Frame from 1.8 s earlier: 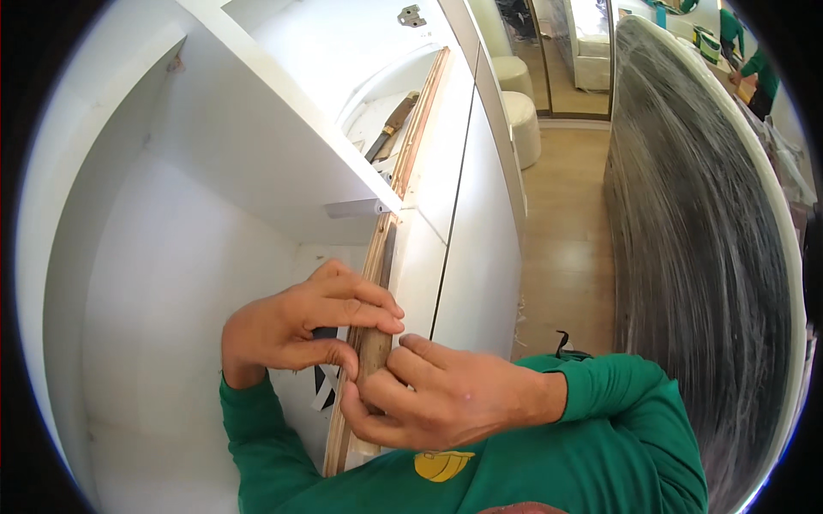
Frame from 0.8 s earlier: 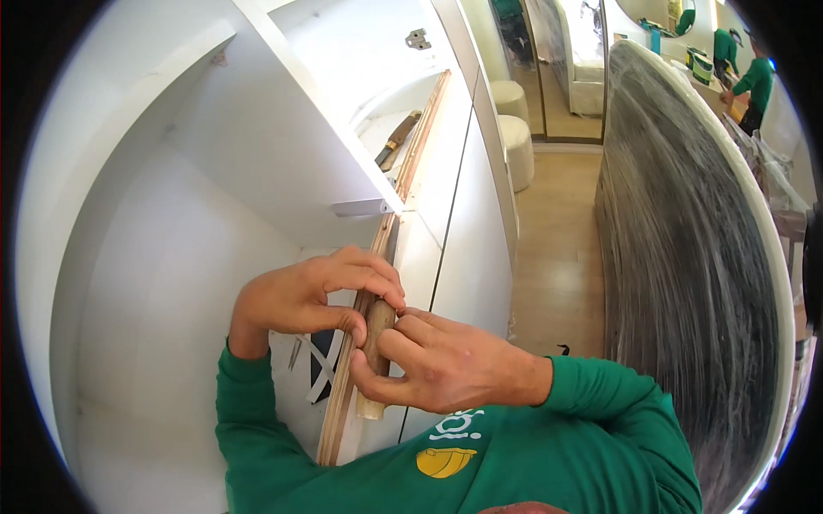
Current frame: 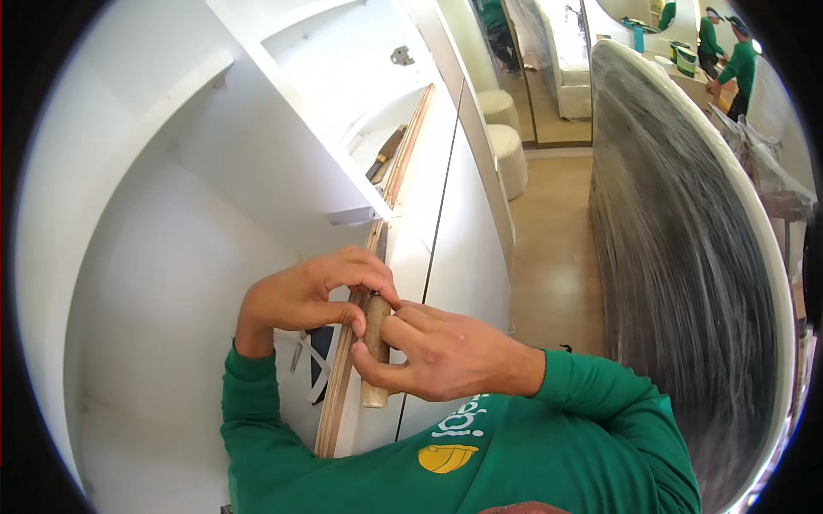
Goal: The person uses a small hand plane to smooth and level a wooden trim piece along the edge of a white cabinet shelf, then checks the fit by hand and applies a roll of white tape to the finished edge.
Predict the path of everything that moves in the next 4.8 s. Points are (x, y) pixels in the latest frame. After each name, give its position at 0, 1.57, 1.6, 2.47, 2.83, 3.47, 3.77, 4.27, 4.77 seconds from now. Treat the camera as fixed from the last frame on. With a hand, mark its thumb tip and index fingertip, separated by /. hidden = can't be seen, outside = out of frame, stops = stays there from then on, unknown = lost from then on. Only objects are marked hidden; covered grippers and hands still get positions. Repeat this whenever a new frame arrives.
wooden-handled chisel: (378, 306) hidden hidden (431, 173) (432, 188) (427, 210) (398, 236) (404, 240) (387, 250)
left hand: (366, 328)/(393, 303) (353, 236)/(369, 213) (345, 229)/(359, 203) unknown
right hand: (396, 364)/(366, 351) (463, 253)/(480, 218) (455, 246)/(470, 217) (407, 202)/(417, 195) (413, 203)/(423, 199) (407, 226)/(407, 216) (395, 249)/(398, 224) (401, 252)/(401, 234) (391, 267)/(395, 245)

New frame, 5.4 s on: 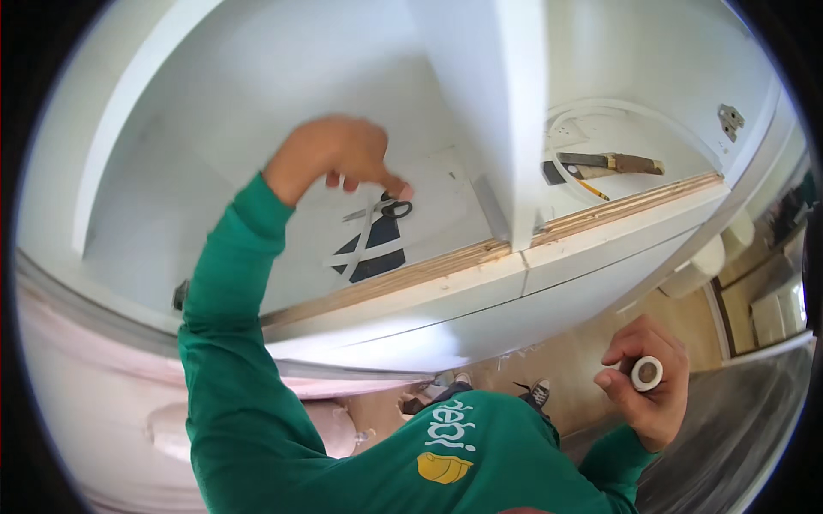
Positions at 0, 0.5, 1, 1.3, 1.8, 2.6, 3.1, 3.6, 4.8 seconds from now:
wooden-handled chisel: (644, 373) (682, 336) (658, 361) (618, 386) (271, 250) (372, 374) (539, 405) (600, 397) (682, 211)
short white edge-banding strip: (378, 249) (302, 196) (340, 178) (349, 222) (355, 224) (366, 228) stops
left hand: (396, 198)/(345, 184) (317, 189)/(312, 197) (337, 191)/(340, 186) (346, 207)/(344, 190) (243, 277)/(279, 224) (342, 370)/(366, 351) (515, 414)/(535, 403) (492, 282)/(484, 253) (464, 245)/(438, 236)
right hand: (593, 383)/(614, 361) (647, 357)/(657, 343) (621, 380)/(635, 367) (582, 418)/(590, 376) (234, 115)/(248, 147) (627, 440)/(641, 384) (532, 427)/(530, 388) (593, 409)/(587, 391) (685, 226)/(674, 193)

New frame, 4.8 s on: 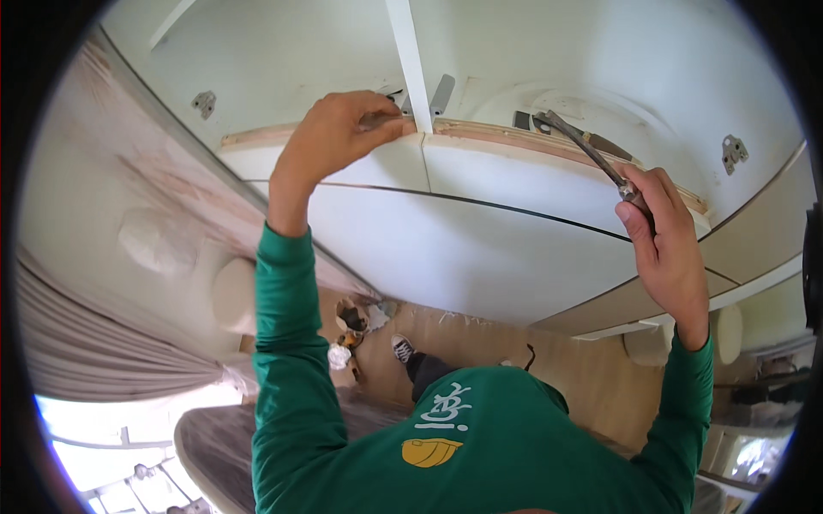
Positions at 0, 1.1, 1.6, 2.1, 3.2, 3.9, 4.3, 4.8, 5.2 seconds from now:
wooden-handled chisel: (625, 189) (549, 148) (509, 136) (507, 138) (546, 139) (547, 159) (543, 154) (542, 149) (527, 142)
left hand: (403, 125)/(392, 116) (349, 125)/(333, 117) (371, 157)/(330, 113) (363, 157)/(319, 119) (366, 155)/(323, 116) (500, 160)/(405, 109) (501, 153)/(404, 110) (500, 149)/(405, 112) (495, 145)/(406, 112)
right hand: (624, 206)/(622, 167) (568, 168)/(542, 134) (538, 160)/(496, 131) (530, 155)/(488, 129) (567, 169)/(526, 128) (587, 192)/(530, 150) (583, 187)/(529, 147) (579, 183)/(529, 142) (570, 178)/(520, 140)

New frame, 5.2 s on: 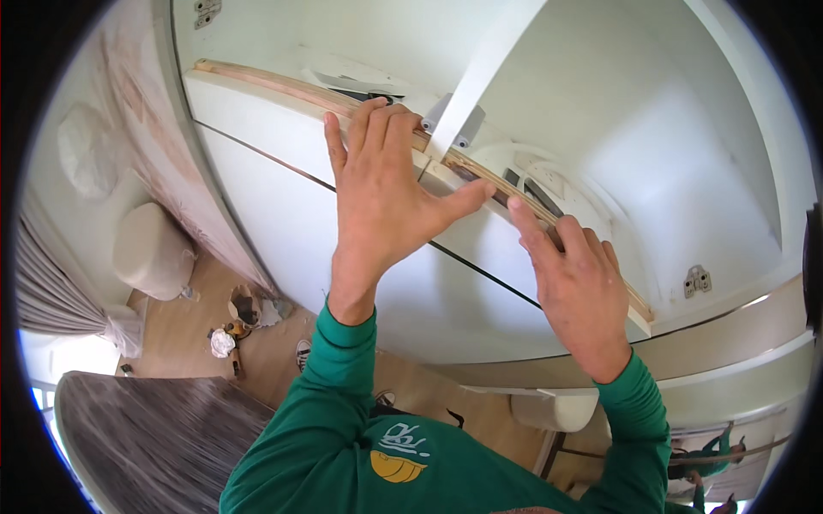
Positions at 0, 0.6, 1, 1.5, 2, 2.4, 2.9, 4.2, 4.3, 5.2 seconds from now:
wooden-handled chisel: (523, 209) (537, 227) (529, 219) (534, 222) (532, 223) (533, 219) (535, 223) (527, 211) (535, 220) (519, 204)
left hand: (491, 199)/(417, 124) (494, 201)/(421, 125) (486, 198)/(416, 129) (494, 198)/(420, 127) (489, 198)/(417, 126) (480, 228)/(419, 127) (346, 84)/(350, 95) (332, 88)/(351, 96) (338, 87)/(356, 96) (329, 86)/(350, 94)

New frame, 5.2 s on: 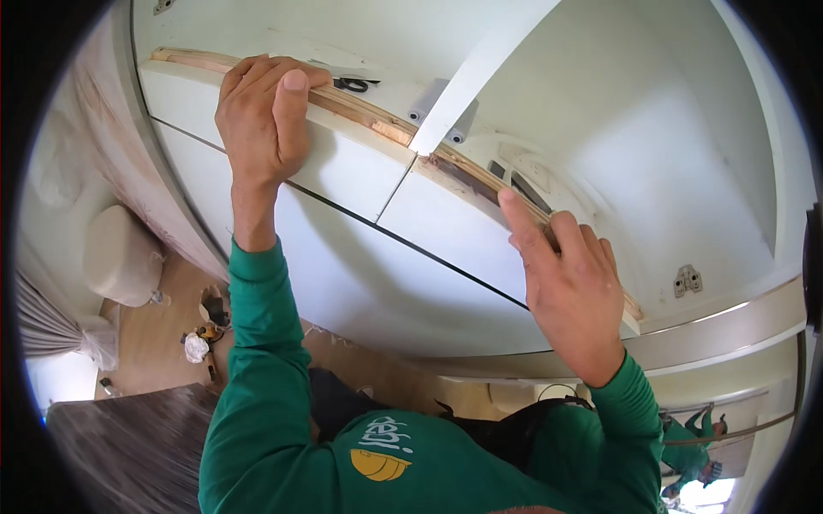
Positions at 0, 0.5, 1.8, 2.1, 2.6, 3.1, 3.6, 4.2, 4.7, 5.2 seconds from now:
wooden-handled chisel: (512, 204) (513, 214) (515, 218) (536, 234) (543, 242) (535, 233) (529, 223) (524, 226) (561, 268) (558, 251)
left hand: (298, 70)/(322, 79) (295, 73)/(321, 81) (332, 75)/(335, 88) (332, 76)/(335, 90) (325, 76)/(336, 84) (325, 75)/(337, 85) (324, 79)/(336, 89) (323, 76)/(334, 88) (322, 75)/(334, 85) (325, 76)/(336, 79)
right hand: (531, 251)/(509, 198) (531, 256)/(507, 200) (552, 270)/(523, 216) (554, 279)/(528, 222) (560, 287)/(534, 229) (555, 279)/(532, 224) (555, 273)/(532, 218) (551, 276)/(535, 217) (567, 302)/(574, 260) (576, 293)/(574, 238)

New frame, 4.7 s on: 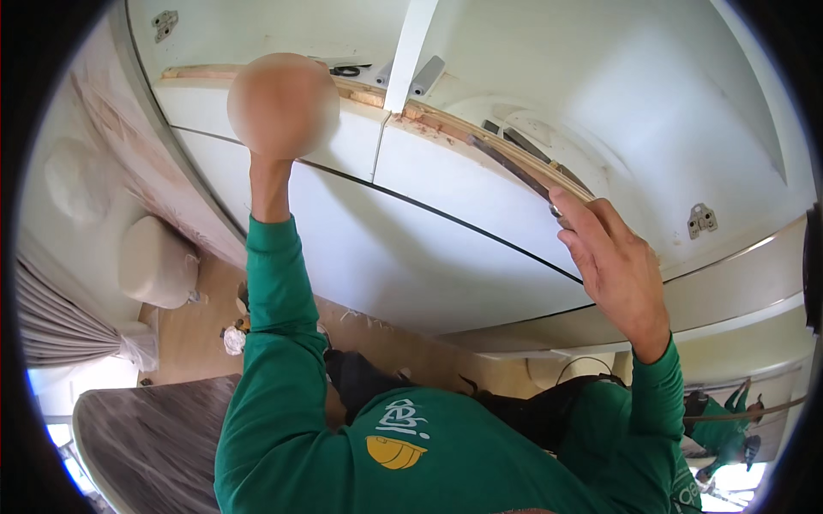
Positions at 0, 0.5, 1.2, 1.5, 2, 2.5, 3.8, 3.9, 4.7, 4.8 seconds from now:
wooden-handled chisel: (556, 206) (549, 188) (533, 179) (541, 190) (512, 168) (534, 189) (538, 194) (532, 193) (531, 187) (529, 185)
right hand: (567, 241)/(567, 196) (576, 232)/(559, 171) (554, 214)/(534, 166) (557, 227)/(542, 177) (541, 211)/(521, 161) (548, 224)/(533, 173) (550, 229)/(538, 180) (548, 228)/(538, 177) (547, 220)/(536, 170) (545, 218)/(531, 168)

